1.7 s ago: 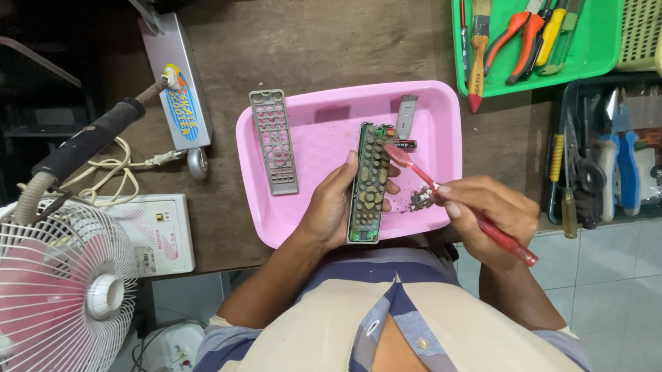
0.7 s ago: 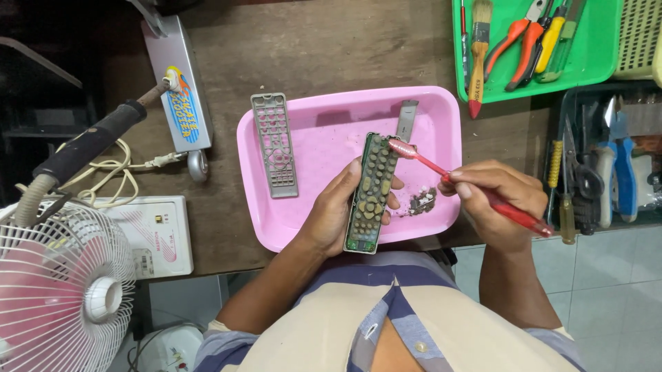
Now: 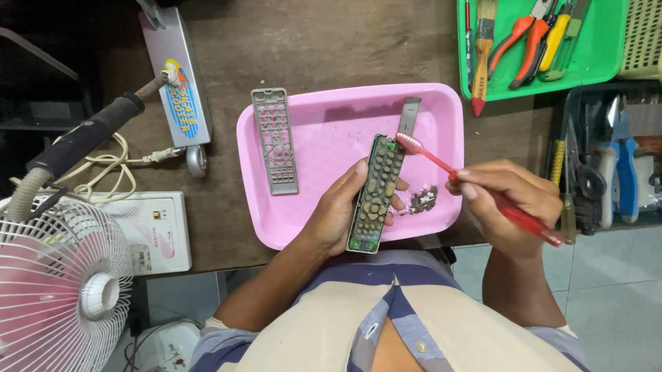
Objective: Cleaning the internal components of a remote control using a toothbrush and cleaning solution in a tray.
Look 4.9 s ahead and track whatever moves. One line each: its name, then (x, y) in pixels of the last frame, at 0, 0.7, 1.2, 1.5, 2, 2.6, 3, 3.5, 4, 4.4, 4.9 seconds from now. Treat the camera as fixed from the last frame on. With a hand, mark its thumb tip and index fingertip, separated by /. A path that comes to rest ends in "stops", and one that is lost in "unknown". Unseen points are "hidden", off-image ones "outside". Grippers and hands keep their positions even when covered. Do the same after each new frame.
red toothbrush: (479, 191) (490, 193) (484, 204) (474, 219) (474, 219) (461, 227) (474, 221) (471, 209) (473, 210) (468, 209) (469, 198)
left hand: (364, 164)/(393, 165) (363, 165)/(392, 163) (362, 163)/(393, 162) (363, 163)/(392, 160) (359, 161)/(393, 181) (359, 162)/(392, 183) (363, 164)/(398, 181) (356, 160)/(391, 179) (358, 164)/(390, 186) (359, 163)/(390, 189) (359, 164)/(390, 177)
right hand: (461, 182)/(460, 173) (474, 178)/(472, 179) (469, 192)/(465, 189) (457, 209)/(452, 209) (457, 211)/(455, 206) (447, 221)/(440, 217) (458, 214)/(452, 212) (459, 205)/(455, 202) (457, 206)/(453, 201) (451, 206)/(448, 201) (450, 198)/(449, 193)

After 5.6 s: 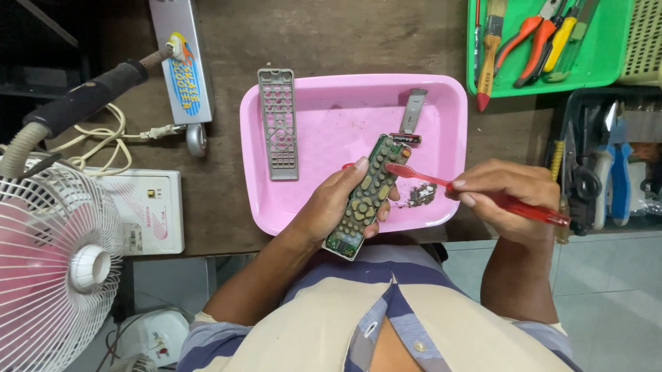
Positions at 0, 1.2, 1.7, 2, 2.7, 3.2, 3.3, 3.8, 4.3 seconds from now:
opened remote control with rubber keypad: (367, 197) (382, 205) (385, 207) (383, 204) stops
red toothbrush: (476, 194) (517, 214) (505, 208) (501, 209) (496, 211) (492, 233) (499, 235) (486, 228) (483, 228)
left hand: (364, 160)/(396, 179) (382, 170)/(408, 194) (384, 171)/(410, 197) (379, 167)/(412, 179) (376, 166)/(411, 180) (379, 166)/(409, 186) (379, 167)/(410, 197) (381, 166)/(407, 192) (376, 166)/(406, 191)
right hand: (459, 195)/(456, 188) (502, 200)/(500, 198) (481, 196)/(483, 189) (491, 206)/(490, 199) (490, 208)/(488, 200) (476, 227)/(475, 222) (483, 227)/(482, 224) (470, 222)/(468, 216) (467, 220)/(466, 219)

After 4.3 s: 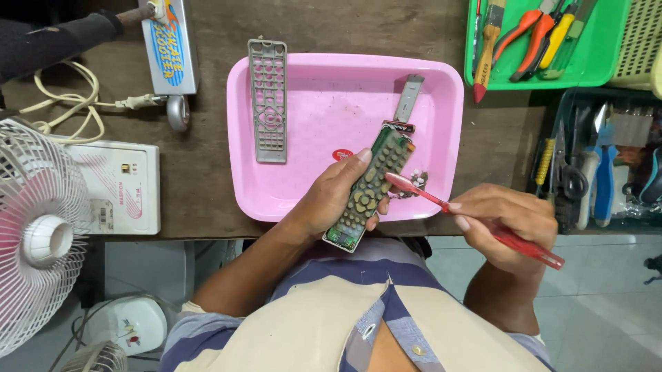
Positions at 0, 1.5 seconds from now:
red toothbrush: (473, 220) (482, 187)
right hand: (457, 212)/(456, 211) (465, 176)/(467, 169)

